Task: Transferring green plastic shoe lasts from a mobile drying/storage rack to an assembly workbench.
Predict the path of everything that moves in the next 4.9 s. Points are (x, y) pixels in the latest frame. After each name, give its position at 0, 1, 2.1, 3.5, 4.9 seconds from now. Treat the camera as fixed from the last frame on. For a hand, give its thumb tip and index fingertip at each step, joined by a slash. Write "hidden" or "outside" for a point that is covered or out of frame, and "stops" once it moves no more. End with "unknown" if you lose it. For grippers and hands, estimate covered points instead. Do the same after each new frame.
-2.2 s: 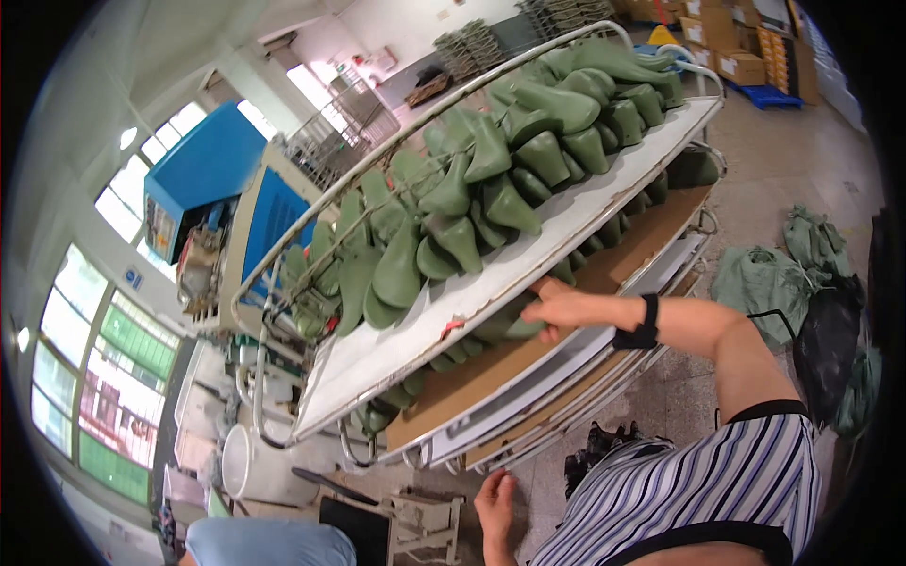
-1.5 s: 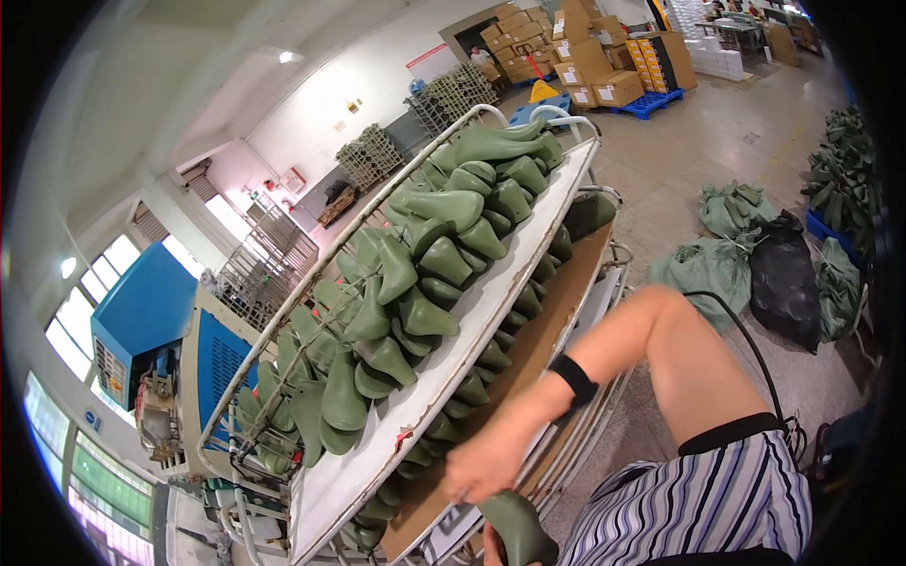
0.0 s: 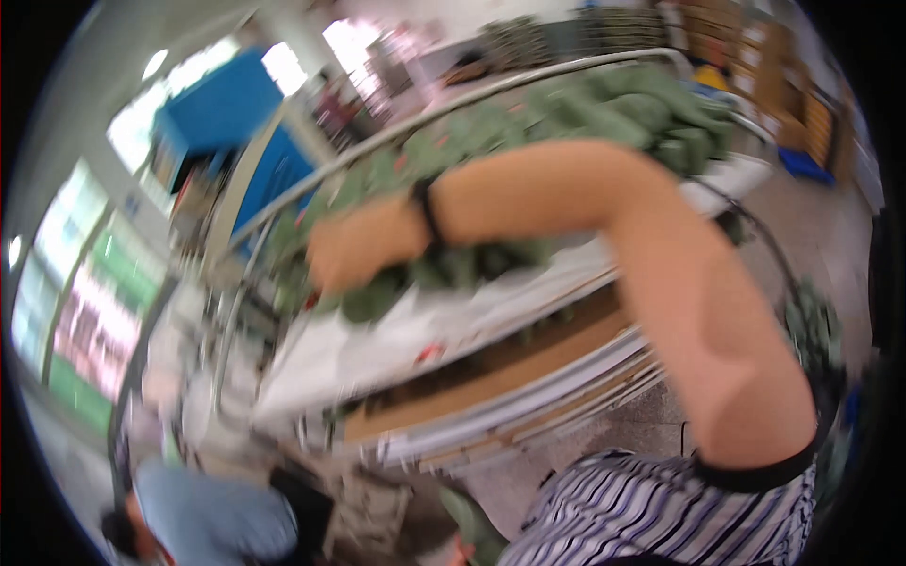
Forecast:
green plastic shoe last: (371, 294) outside hidden hidden hidden
left hand: (448, 514)/(451, 496) outside unknown
right hand: (345, 286)/(341, 278) outside unknown

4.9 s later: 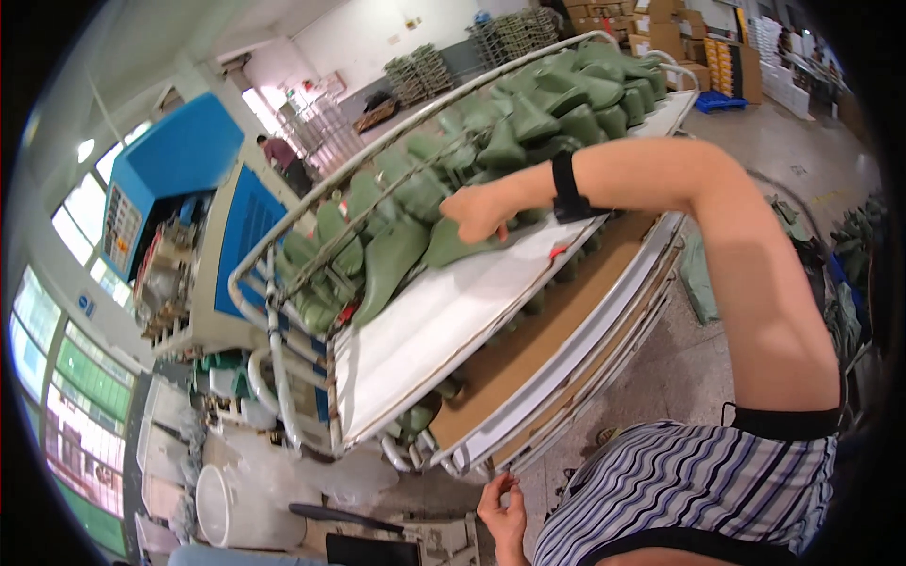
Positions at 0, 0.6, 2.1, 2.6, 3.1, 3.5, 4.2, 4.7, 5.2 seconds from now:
green plastic shoe last: (460, 241) (538, 345) (498, 461) (552, 490) outside outside hidden hidden hidden
green plastic shoe last: (389, 265) hidden (383, 291) (407, 296) outside outside hidden hidden hidden
left hand: (514, 487)/(507, 475) (544, 414)/(526, 383) (487, 475)/(502, 454) (579, 524)/(574, 501) outside/(594, 560) outside unknown
right hand: (476, 227)/(468, 222) (504, 279)/(453, 259) (396, 289)/(386, 276) (399, 290)/(398, 273) (516, 562)/(473, 536) outside unknown

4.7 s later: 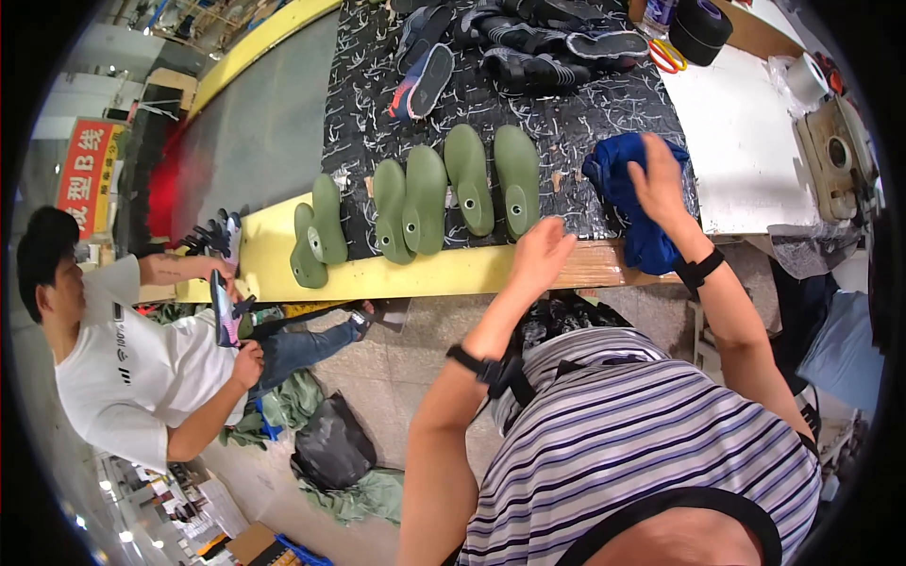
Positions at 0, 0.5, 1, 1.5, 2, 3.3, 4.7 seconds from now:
green plastic shoe last: (391, 209) (391, 209) (391, 209) (389, 189) (353, 206) stops
green plastic shoe last: (423, 198) (423, 198) (423, 198) (433, 190) (427, 209) outside outside
green plastic shoe last: (517, 178) (517, 178) (517, 178) (517, 178) (517, 178) (544, 185) outside
left hand: (570, 237)/(562, 223) (629, 204)/(626, 169) (418, 231)/(403, 217) (409, 219)/(386, 203) (354, 238)/(337, 229) (483, 189)/(460, 173) (485, 192)/(468, 173)
right hand: (637, 161)/(646, 136) (653, 185)/(663, 160) (659, 190)/(668, 163) (437, 162)/(438, 140) (420, 167)/(427, 156) (525, 153)/(536, 129) outside

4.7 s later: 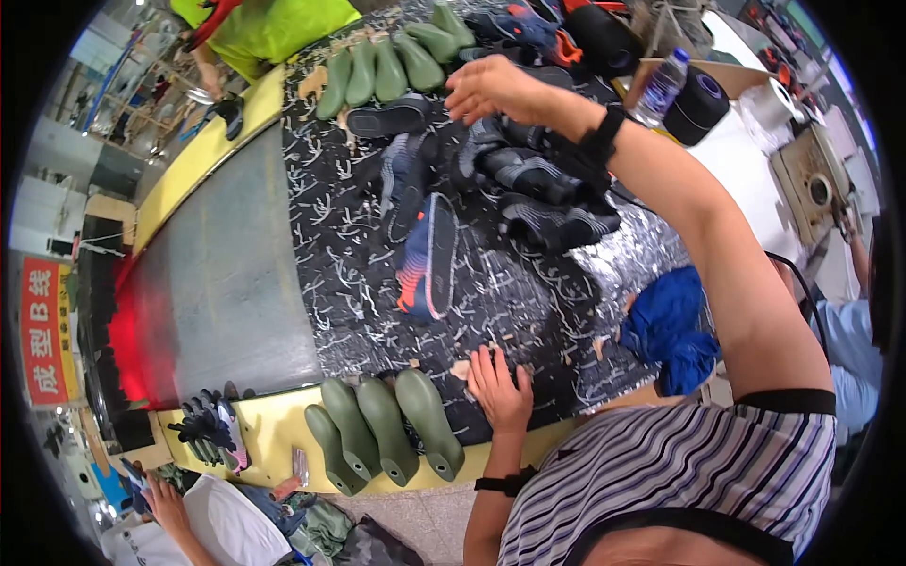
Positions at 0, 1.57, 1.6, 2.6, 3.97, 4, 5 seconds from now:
blue cloth: (670, 328) (670, 328) (670, 328) (635, 328) hidden hidden (638, 312)
left hand: (520, 369)/(498, 352) (511, 370)/(493, 353) (508, 371)/(490, 355) (581, 315)/(571, 287) (684, 536)/(692, 525) (686, 540)/(693, 529) outside
right hand: (453, 82)/(449, 88) (582, 237)/(572, 222) (615, 242)/(605, 225) (609, 339)/(614, 321) outside outside outside

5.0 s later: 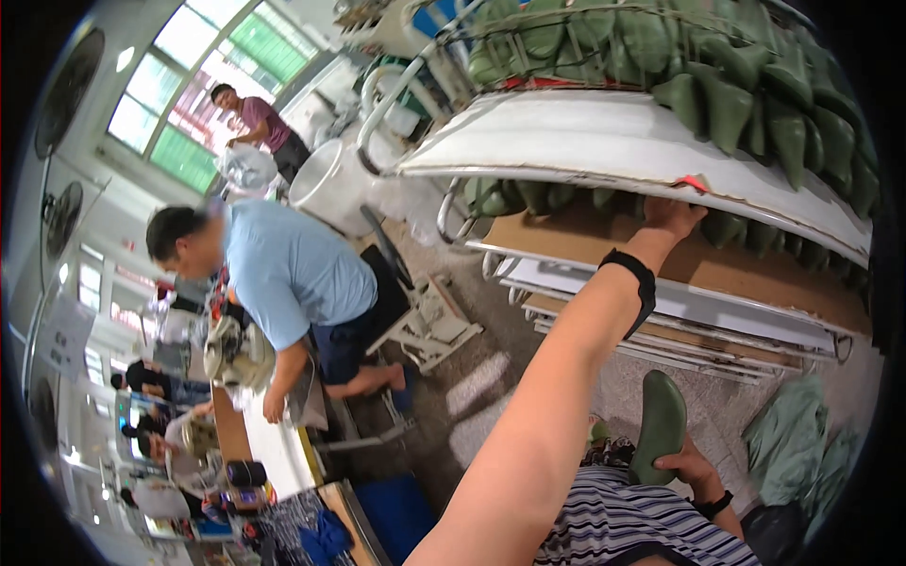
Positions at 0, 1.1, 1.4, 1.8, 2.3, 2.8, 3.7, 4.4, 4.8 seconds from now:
green plastic shoe last: (658, 424) (403, 539) outside outside outside outside outside outside outside
blue cloth: (326, 536) (326, 536) (326, 536) (326, 536) (326, 536) (329, 543) (305, 542) stops
left hand: (705, 212)/(678, 181) outside outside outside outside outside outside outside outside
right hand: (655, 463)/(649, 433) (395, 541)/(410, 542) outside outside/(359, 564) outside (342, 549)/(330, 549) outside outside outside

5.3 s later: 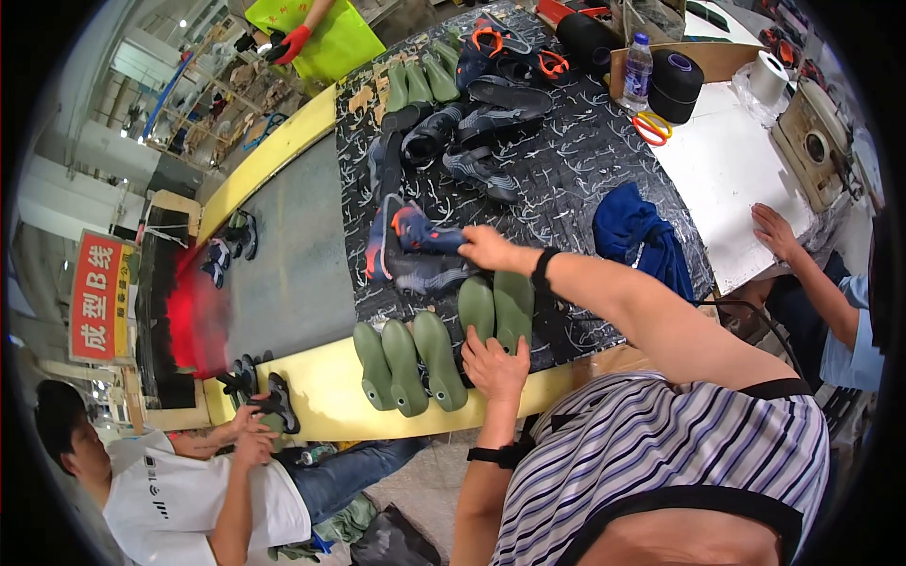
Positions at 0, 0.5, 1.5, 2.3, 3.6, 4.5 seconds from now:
navy and orange shoe: (429, 233) (438, 185) (443, 193) (437, 211) stops
black and gray striped shoe: (497, 123) (497, 123) (497, 123) (491, 128) (509, 122) (431, 251)
right hand: (458, 250)/(465, 245) (481, 187)/(477, 191) (484, 173)/(479, 166) (523, 120)/(521, 123) (546, 125)/(548, 125) (507, 262)/(491, 253)

